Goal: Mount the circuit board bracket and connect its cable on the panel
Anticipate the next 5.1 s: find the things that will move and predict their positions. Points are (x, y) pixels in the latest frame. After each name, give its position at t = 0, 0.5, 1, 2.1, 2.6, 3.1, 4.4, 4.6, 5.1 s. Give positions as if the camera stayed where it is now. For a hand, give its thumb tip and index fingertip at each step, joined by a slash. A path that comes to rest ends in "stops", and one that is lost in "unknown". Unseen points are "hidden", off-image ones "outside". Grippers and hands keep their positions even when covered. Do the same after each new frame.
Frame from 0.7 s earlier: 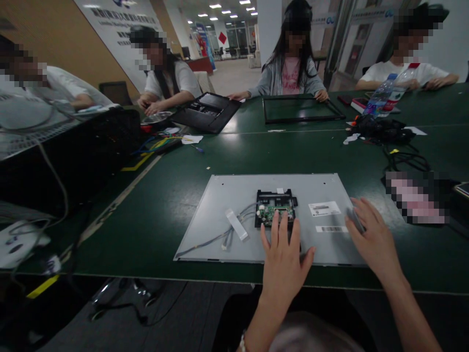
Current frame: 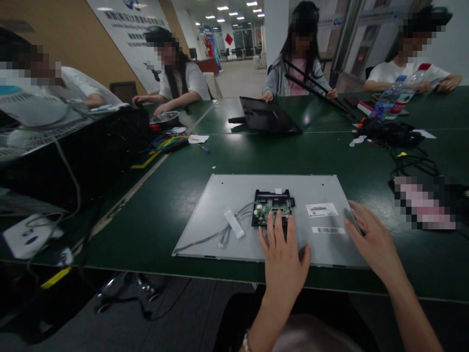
gray metal display panel: (275, 217) (271, 216) (263, 215) (244, 210) (235, 210) (232, 210) (212, 214) stops
black bracket with green circuit board and cable: (273, 213) (270, 211) (265, 209) (259, 203) (259, 203) (259, 203) (156, 187) (165, 186) (197, 203)
left hand: (302, 244)/(291, 218) (294, 241)/(285, 216) (285, 237)/(274, 213) (289, 235)/(287, 215) (279, 231)/(277, 214) (274, 229)/(272, 214) (162, 196)/(154, 207) (172, 200)/(162, 208) (202, 216)/(191, 221)
right hand: (347, 222)/(349, 204) (341, 224)/(342, 204) (330, 227)/(328, 208) (298, 244)/(291, 222) (287, 244)/(282, 220) (279, 243)/(277, 219) (251, 247)/(252, 223) (250, 246)/(250, 223) (245, 247)/(246, 224)

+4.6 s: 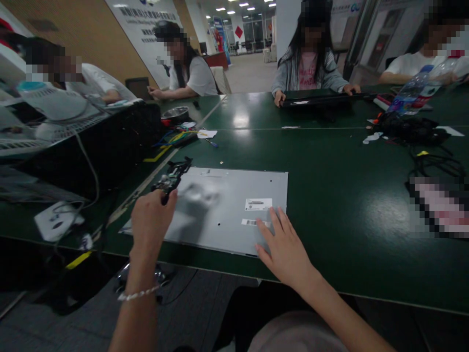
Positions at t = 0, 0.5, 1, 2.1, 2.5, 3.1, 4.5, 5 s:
black bracket with green circuit board and cable: (170, 180) (203, 198) (199, 201) stops
long white tape strip: hidden hidden hidden (143, 214) (139, 200) hidden hidden hidden
left hand: (177, 194)/(167, 202) (207, 212)/(197, 217) unknown
right hand: (257, 247)/(258, 221) (252, 248)/(253, 222) (251, 252)/(253, 226) (249, 252)/(249, 228) (248, 251)/(249, 226) (245, 251)/(245, 227) unknown

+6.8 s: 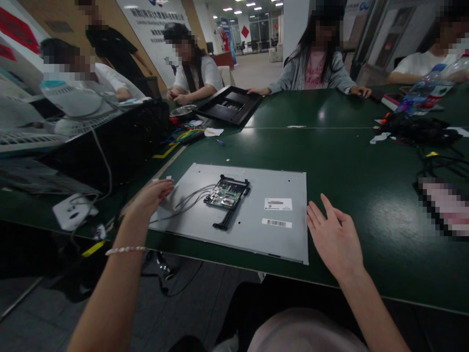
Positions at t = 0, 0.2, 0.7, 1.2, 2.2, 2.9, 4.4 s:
gray metal display panel: (241, 208) (245, 209) (255, 212) (262, 214) (297, 214) (310, 212) (301, 210)
left hand: (173, 185)/(173, 182) (176, 186)/(176, 183) (180, 188)/(182, 184) (182, 188)/(184, 185) (220, 191)/(220, 187) (240, 194)/(238, 186) (243, 200)/(240, 191)
right hand: (335, 209)/(322, 194) (339, 212)/(327, 196) (350, 218)/(344, 202) (354, 223)/(361, 205) (395, 225)/(402, 208) (394, 216)/(405, 200) (357, 222)/(355, 209)

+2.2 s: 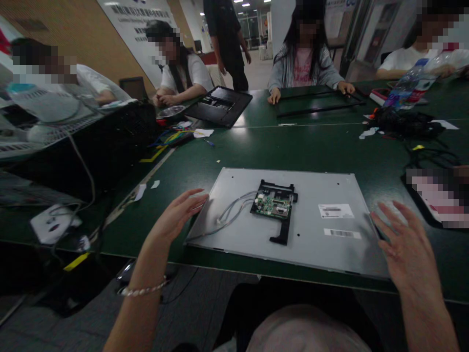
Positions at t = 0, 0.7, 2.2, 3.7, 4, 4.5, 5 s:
gray metal display panel: (289, 216) (301, 213) (294, 212) (301, 217) (303, 217) stops
black bracket with green circuit board and cable: (274, 203) (274, 203) (274, 203) (288, 204) (291, 205) stops
left hand: (203, 197)/(205, 191) (226, 198)/(224, 190) (230, 204)/(227, 195) (234, 210)/(229, 198) (237, 208)/(231, 196) (231, 203)/(227, 193) unknown
right hand: (390, 224)/(395, 204) (388, 214)/(398, 196) (350, 222)/(348, 208) (296, 229)/(296, 203) (299, 226)/(298, 201) (293, 229)/(293, 201) (304, 237)/(304, 205)

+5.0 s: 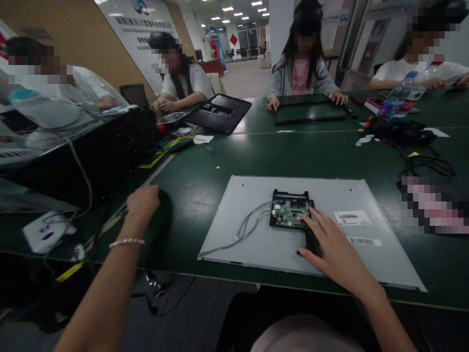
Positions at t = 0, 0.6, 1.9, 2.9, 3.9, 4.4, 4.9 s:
long white tape strip: (138, 201) (138, 201) (138, 201) (138, 201) (138, 201) (130, 203) (225, 209)
small white tape piece: (159, 189) (164, 187) (292, 197) (295, 195) (280, 192) stops

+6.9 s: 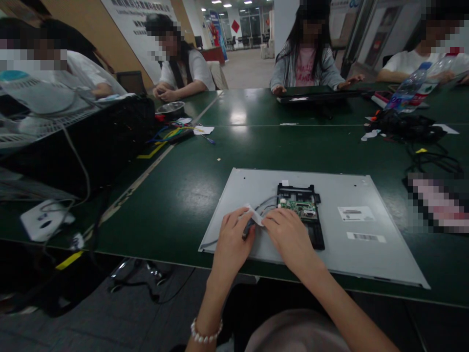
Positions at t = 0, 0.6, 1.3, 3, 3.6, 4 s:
gray metal display panel: (306, 219) (306, 219) (307, 218) (285, 212) (259, 208) (252, 208)
long white tape strip: (254, 215) (256, 209) (269, 209) (241, 200) stops
left hand: (251, 226)/(256, 215) (261, 219)/(259, 211) (273, 218)/(266, 200) (351, 241)/(351, 224) (320, 232)/(323, 216) (309, 230)/(312, 215)
right hand: (267, 227)/(261, 226) (257, 273)/(260, 228) (389, 226)/(381, 205) (381, 225)/(377, 207) (346, 225)/(341, 206) (332, 229)/(326, 208)

